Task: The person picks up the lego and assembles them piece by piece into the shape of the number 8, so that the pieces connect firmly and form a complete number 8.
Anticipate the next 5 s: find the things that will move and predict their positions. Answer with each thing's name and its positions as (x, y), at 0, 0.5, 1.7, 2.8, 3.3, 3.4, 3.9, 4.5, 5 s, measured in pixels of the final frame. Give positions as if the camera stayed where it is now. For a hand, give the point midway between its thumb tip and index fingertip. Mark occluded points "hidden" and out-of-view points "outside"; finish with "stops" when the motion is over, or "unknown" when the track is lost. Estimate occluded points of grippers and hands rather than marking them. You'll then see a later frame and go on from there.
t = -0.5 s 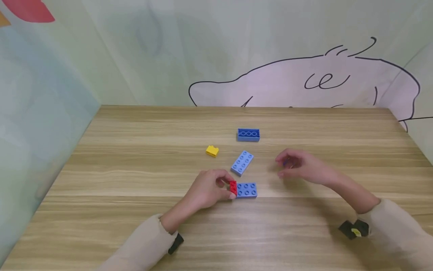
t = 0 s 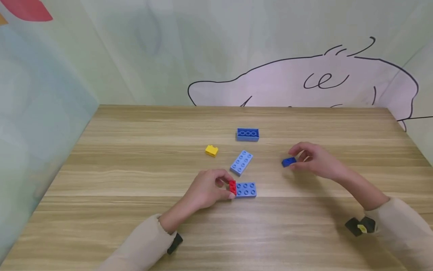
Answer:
small dark blue brick: (289, 162) (289, 162) (285, 168) (282, 170) (271, 176) (270, 177) (263, 182) (257, 184) (254, 184)
right hand: (280, 161) (281, 161) (276, 167) (273, 170) (263, 177) (261, 178) (254, 184) (249, 186) (245, 186)

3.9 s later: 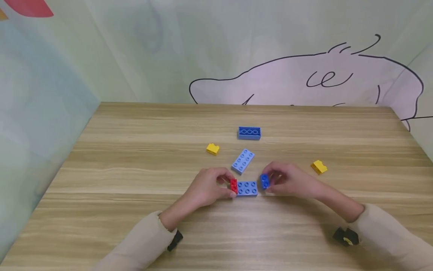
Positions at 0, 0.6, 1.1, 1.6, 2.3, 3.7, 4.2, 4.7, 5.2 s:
small dark blue brick: (265, 181) (259, 183) (256, 184) stops
right hand: (256, 183) (250, 185) (247, 185) stops

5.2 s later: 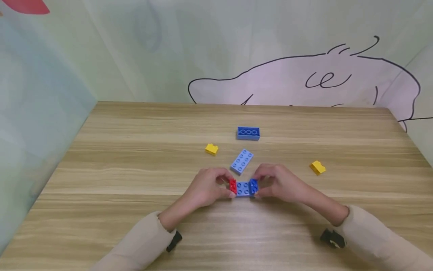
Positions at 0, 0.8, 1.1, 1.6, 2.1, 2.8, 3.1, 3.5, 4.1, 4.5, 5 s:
right hand: (244, 188) (245, 187) (245, 187) (246, 187) (246, 187) (246, 186) (250, 174) (250, 166) (244, 155) (239, 154) (240, 158)

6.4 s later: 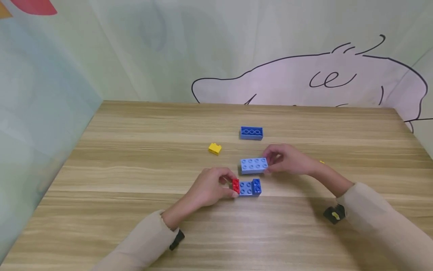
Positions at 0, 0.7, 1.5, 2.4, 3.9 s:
light blue eight-stud brick: (254, 166) (258, 171) (252, 181) (249, 182) (248, 183)
right hand: (255, 165) (259, 170) (253, 179) (250, 183) (250, 182)

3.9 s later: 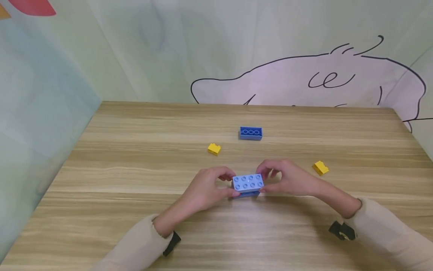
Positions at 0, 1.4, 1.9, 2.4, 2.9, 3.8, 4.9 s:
right hand: (249, 182) (248, 183) (249, 183) (249, 184) (249, 183) (273, 166) (304, 164)

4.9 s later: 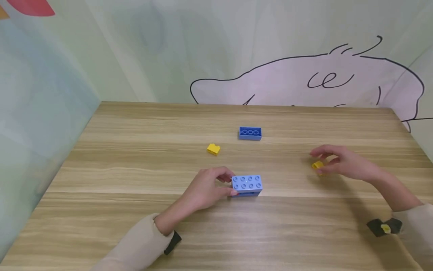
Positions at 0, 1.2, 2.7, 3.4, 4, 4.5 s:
small yellow brick: (318, 166) (320, 168) (310, 166) (293, 169) (278, 173) (267, 177)
right hand: (303, 164) (309, 167) (301, 166) (285, 170) (270, 175) (259, 177)

